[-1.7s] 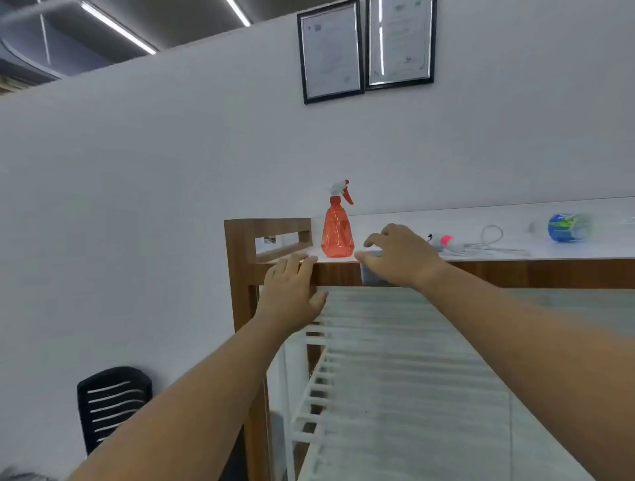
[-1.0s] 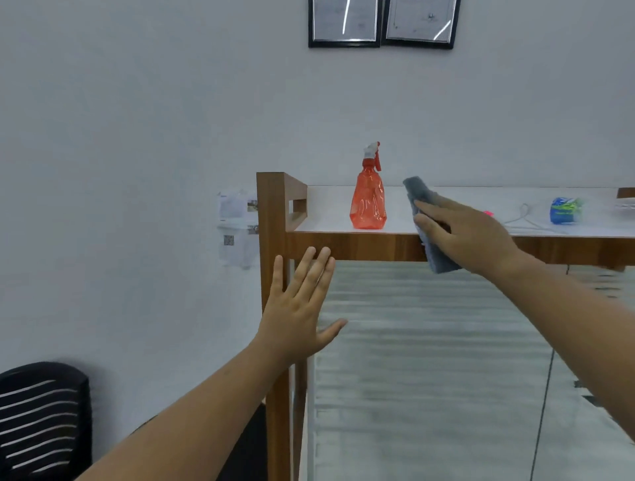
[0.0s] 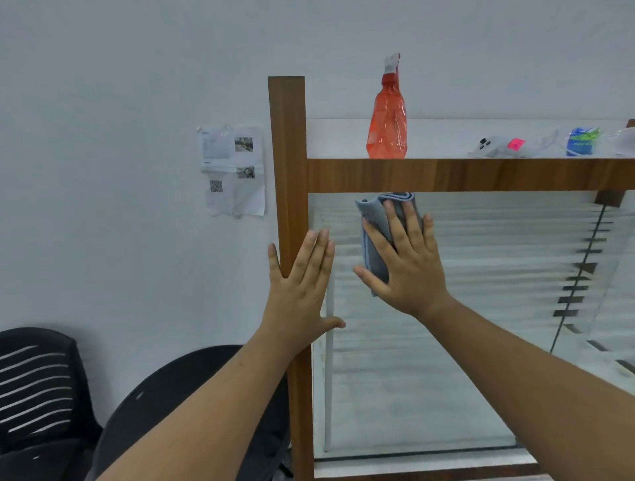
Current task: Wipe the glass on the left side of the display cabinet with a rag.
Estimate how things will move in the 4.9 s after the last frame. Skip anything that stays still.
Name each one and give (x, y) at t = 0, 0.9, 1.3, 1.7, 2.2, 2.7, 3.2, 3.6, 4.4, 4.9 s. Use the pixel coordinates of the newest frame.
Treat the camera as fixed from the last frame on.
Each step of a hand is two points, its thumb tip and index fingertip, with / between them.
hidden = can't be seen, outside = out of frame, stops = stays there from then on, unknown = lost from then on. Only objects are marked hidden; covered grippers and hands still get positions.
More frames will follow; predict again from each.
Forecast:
blue-gray rag: (385, 241) (569, 232) (525, 228) (382, 255) (499, 251) (383, 266) (376, 299) (364, 314) (568, 306) (406, 323)
left hand: (345, 319)/(324, 240) (352, 316)/(319, 241) (352, 315)/(318, 242) (349, 319)/(323, 245) (343, 344)/(314, 277) (352, 343)/(319, 275) (356, 366)/(324, 298) (356, 368)/(324, 298) (353, 365)/(320, 297) (354, 383)/(321, 319)
right hand: (357, 261)/(374, 211) (533, 243)/(566, 200) (487, 236)/(525, 204) (352, 281)/(367, 234) (464, 259)/(500, 228) (353, 299)/(367, 251) (343, 325)/(359, 276) (337, 341)/(347, 297) (531, 313)/(574, 275) (370, 345)/(394, 302)

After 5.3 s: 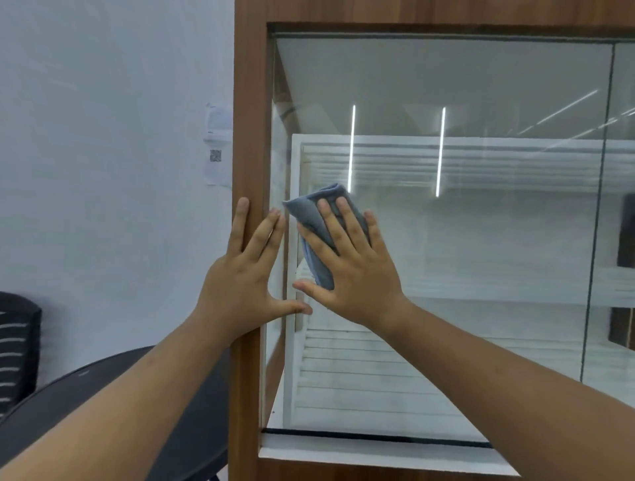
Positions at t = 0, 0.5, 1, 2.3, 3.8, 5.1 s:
blue-gray rag: (327, 233) (500, 250) (573, 272) (572, 337) (502, 366) (432, 382)
left hand: (316, 300)/(281, 215) (315, 308)/(281, 225) (311, 366)/(275, 269) (306, 373)/(272, 286) (300, 416)/(271, 328) (301, 417)/(268, 331)
right hand: (298, 277)/(310, 215) (457, 271)/(487, 218) (520, 279)/(576, 246) (528, 348)/(563, 304) (462, 382)/(480, 335) (404, 407)/(416, 362)

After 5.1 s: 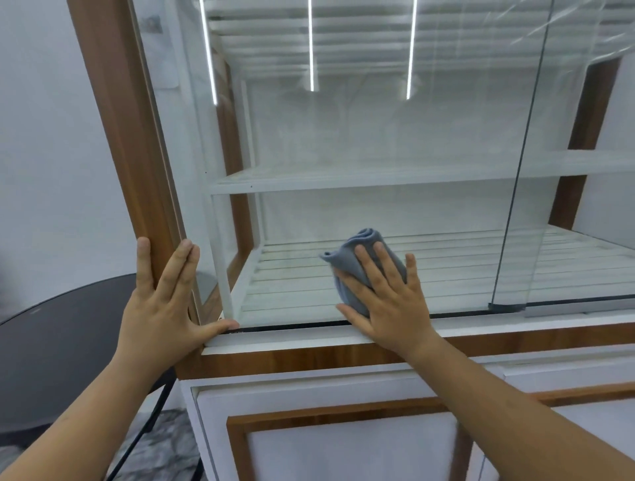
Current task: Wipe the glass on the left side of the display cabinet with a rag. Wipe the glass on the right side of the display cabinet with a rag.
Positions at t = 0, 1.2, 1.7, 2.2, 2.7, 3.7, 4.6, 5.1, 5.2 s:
blue-gray rag: (363, 272) (309, 280) (474, 210) outside outside outside outside outside outside
left hand: (235, 318)/(188, 242) (238, 321)/(196, 245) (353, 298)/(301, 230) outside outside outside (627, 56)/outside outside outside
right hand: (339, 298)/(346, 255) (290, 304)/(293, 260) (461, 218)/(483, 167) outside outside outside outside outside outside

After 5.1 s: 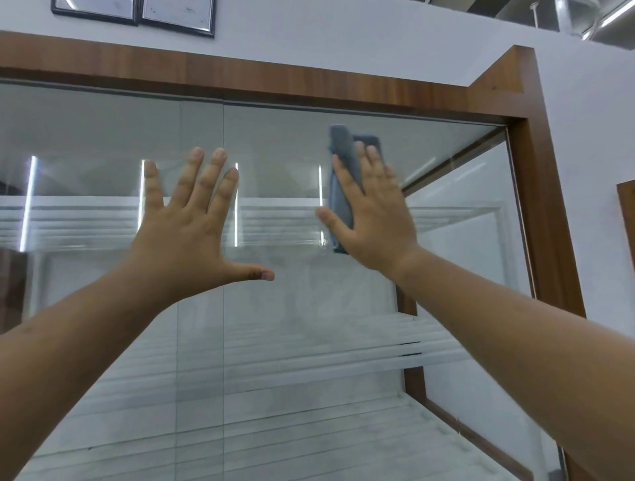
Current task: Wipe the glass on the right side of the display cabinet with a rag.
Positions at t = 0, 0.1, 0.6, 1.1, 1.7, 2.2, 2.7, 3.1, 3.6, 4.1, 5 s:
blue-gray rag: (353, 186) (315, 196) (273, 175) (314, 208) (494, 236) (339, 258) (364, 265) (498, 273) (393, 310) (300, 370) (462, 401)
left hand: (274, 271)/(231, 165) (275, 270)/(232, 165) (273, 270)/(231, 165) (275, 271)/(233, 167) (276, 326)/(233, 215) (277, 351)/(230, 238) (277, 351)/(232, 240) (277, 354)/(232, 241) (270, 460)/(230, 328) (274, 466)/(235, 335) outside/(229, 420)
right hand: (318, 205)/(340, 151) (280, 218)/(299, 158) (246, 198)/(258, 136) (286, 230)/(301, 170) (460, 240)/(494, 202) (305, 284)/(328, 222) (333, 289)/(352, 228) (464, 274)/(499, 238) (356, 329)/(384, 275) (273, 412)/(284, 339) (424, 421)/(456, 367)

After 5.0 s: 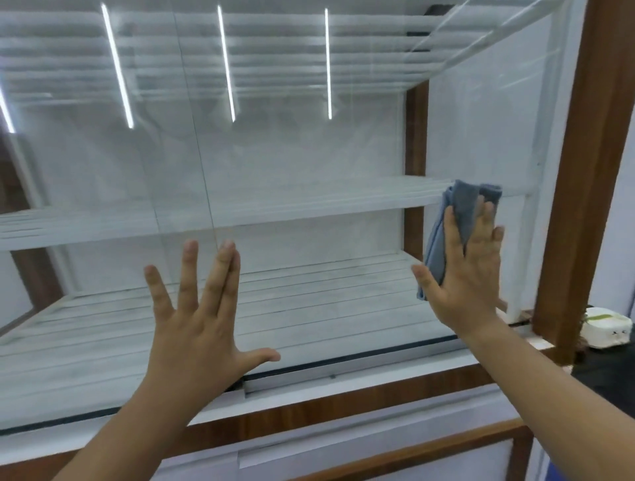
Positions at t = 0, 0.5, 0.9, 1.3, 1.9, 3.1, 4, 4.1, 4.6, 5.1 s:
blue-gray rag: (456, 236) (305, 305) (447, 281) (515, 275) (388, 285) (326, 303) hidden hidden hidden hidden
left hand: (275, 350)/(228, 251) (280, 352)/(230, 257) (277, 352)/(228, 259) (278, 350)/(226, 259) (279, 353)/(228, 257) (281, 357)/(234, 257) outside unknown
right hand: (415, 254)/(457, 207) (286, 343)/(287, 290) (413, 300)/(440, 252) (479, 273)/(524, 244) (349, 301)/(381, 253) (289, 322)/(315, 267) unknown

